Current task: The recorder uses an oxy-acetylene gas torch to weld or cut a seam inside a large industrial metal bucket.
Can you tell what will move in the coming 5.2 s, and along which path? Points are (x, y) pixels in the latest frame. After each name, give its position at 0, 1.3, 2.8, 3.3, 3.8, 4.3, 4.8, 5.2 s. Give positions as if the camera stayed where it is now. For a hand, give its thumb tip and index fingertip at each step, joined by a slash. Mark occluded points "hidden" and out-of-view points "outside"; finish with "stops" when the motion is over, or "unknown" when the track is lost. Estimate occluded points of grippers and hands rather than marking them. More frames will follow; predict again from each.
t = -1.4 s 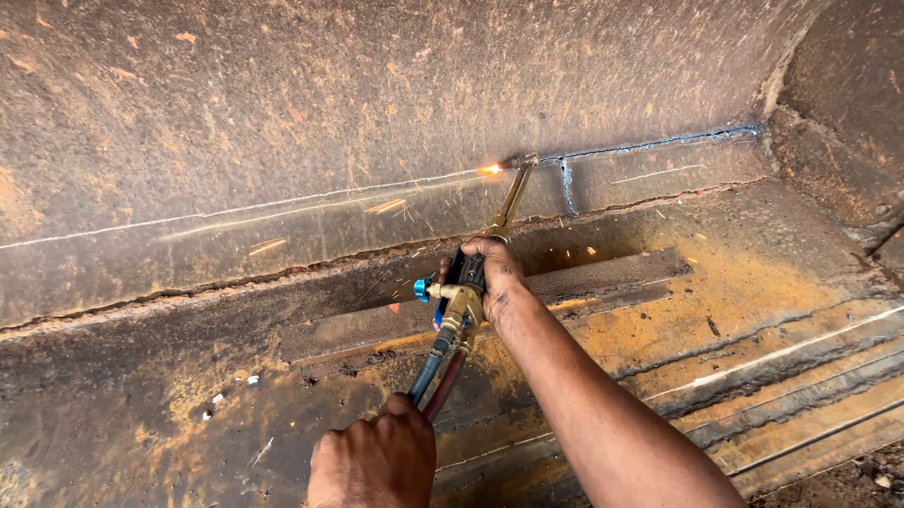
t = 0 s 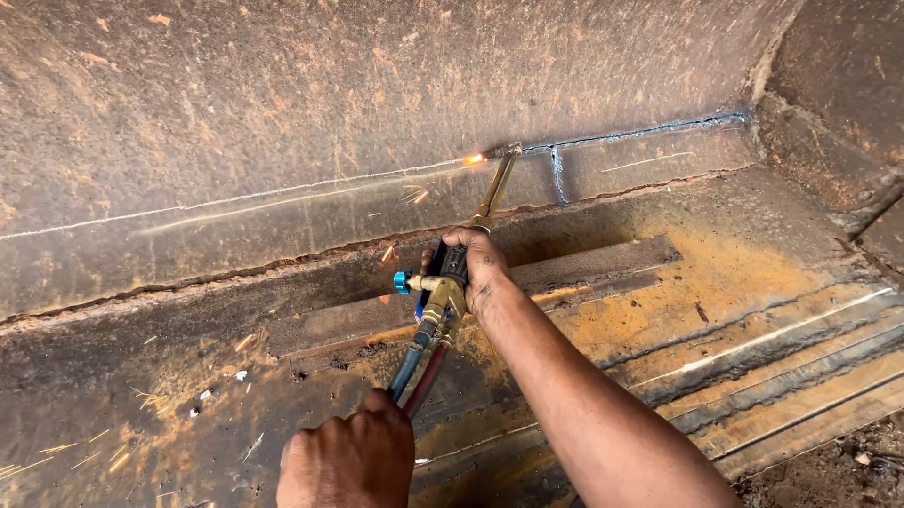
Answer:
brass gas cutting torch with hoses: (453, 264) (447, 266) (444, 266) (442, 266) (440, 266) (438, 266) stops
left hand: (386, 433)/(363, 436) (378, 440)/(353, 438) (374, 429)/(351, 436) (373, 429)/(350, 435) (371, 435)/(349, 438) (373, 429)/(346, 438) stops
right hand: (448, 239)/(445, 239) (443, 240)/(440, 239) (438, 240)/(435, 240) (435, 239)/(434, 239) (434, 240)/(432, 241) (432, 240)/(430, 241) stops

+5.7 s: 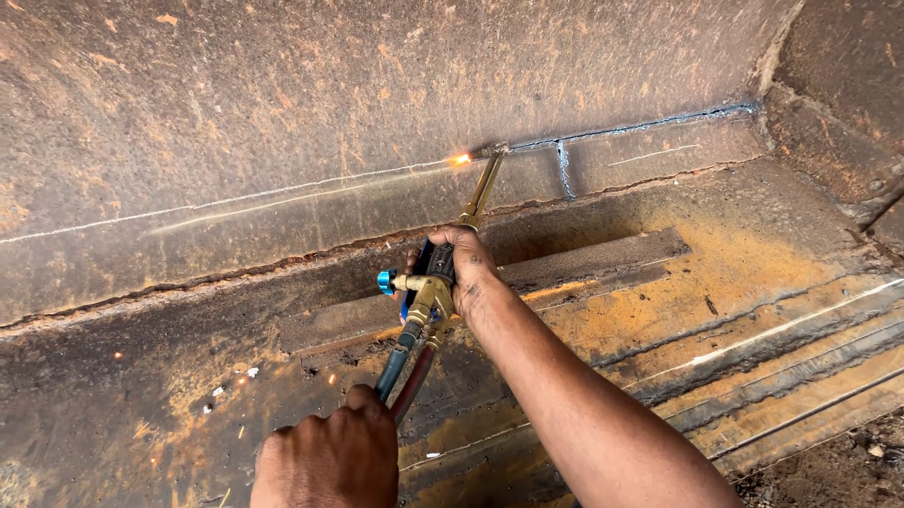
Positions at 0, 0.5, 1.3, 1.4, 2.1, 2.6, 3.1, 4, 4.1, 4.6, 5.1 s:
left hand: (375, 426)/(348, 430) (376, 422)/(347, 435) (373, 424)/(345, 441) (372, 426)/(344, 437) (373, 422)/(342, 436) (372, 427)/(337, 428) (369, 425)/(337, 438) (358, 427)/(329, 443) stops
right hand: (435, 236)/(433, 237) (433, 235)/(430, 236) (433, 234)/(429, 238) (432, 234)/(430, 237) (430, 234)/(427, 236) (429, 233)/(427, 235) (426, 234)/(424, 234) (420, 232)/(416, 232) stops

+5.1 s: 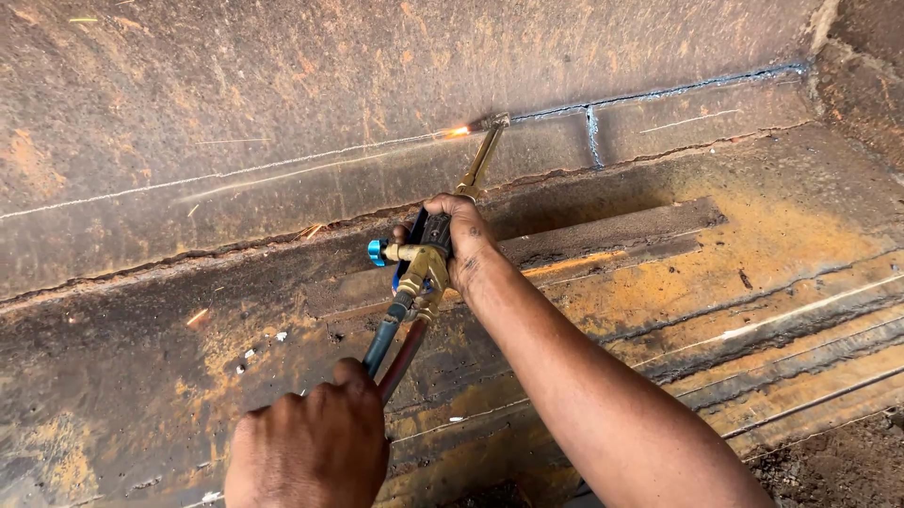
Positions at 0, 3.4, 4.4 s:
brass gas cutting torch with hoses: (435, 233) (353, 301) (357, 284)
right hand: (428, 205)/(424, 207) (349, 267)/(349, 264) (375, 249)/(369, 253)

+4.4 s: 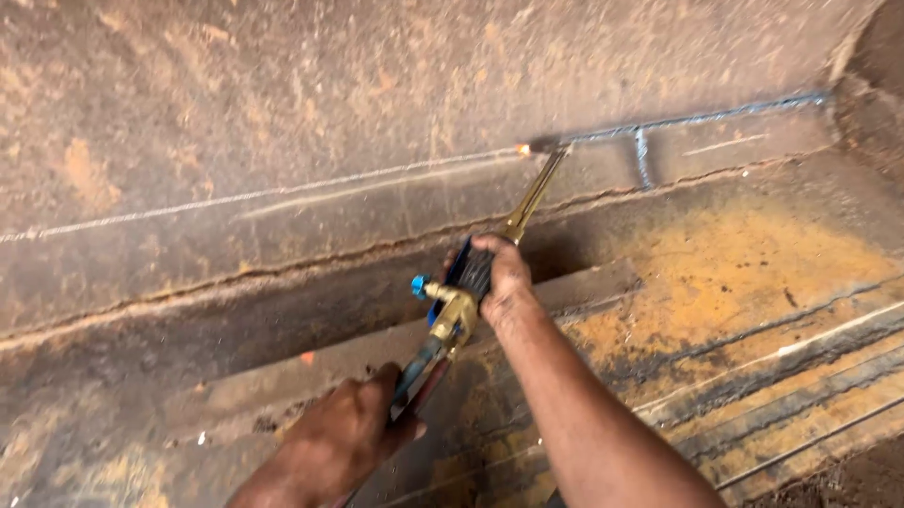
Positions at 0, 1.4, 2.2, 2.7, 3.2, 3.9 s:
left hand: (416, 426)/(397, 376) (421, 418)/(400, 387) (418, 418)/(394, 386) (419, 418)/(397, 393) (417, 422)/(396, 398) (415, 426)/(394, 404)

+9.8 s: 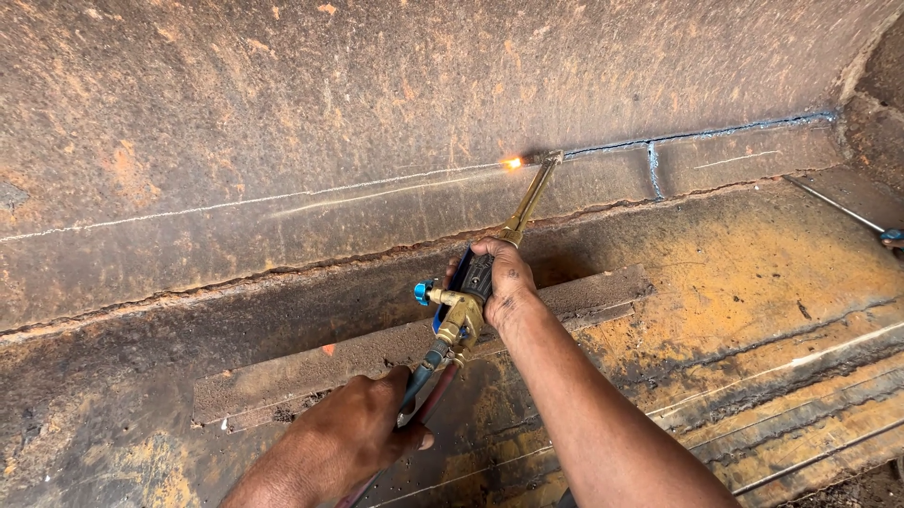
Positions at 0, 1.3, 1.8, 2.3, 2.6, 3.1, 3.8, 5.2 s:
brass gas cutting torch with hoses: (477, 275) (472, 276) (469, 278) (467, 279) (466, 279) (464, 280) (461, 282) (453, 282)
left hand: (431, 440)/(403, 415) (427, 442)/(400, 419) (423, 443)/(394, 420) (423, 445)/(394, 424) (418, 445)/(394, 424) (419, 446)/(393, 423) (417, 450)/(391, 424) (407, 458)/(379, 427)
right hand: (476, 248)/(470, 250) (470, 246)/(467, 248) (468, 248)/(465, 252) (465, 249)/(463, 251) (465, 250)/(462, 253) (463, 251)/(459, 253) (460, 251)/(455, 255) (451, 253)/(446, 254)

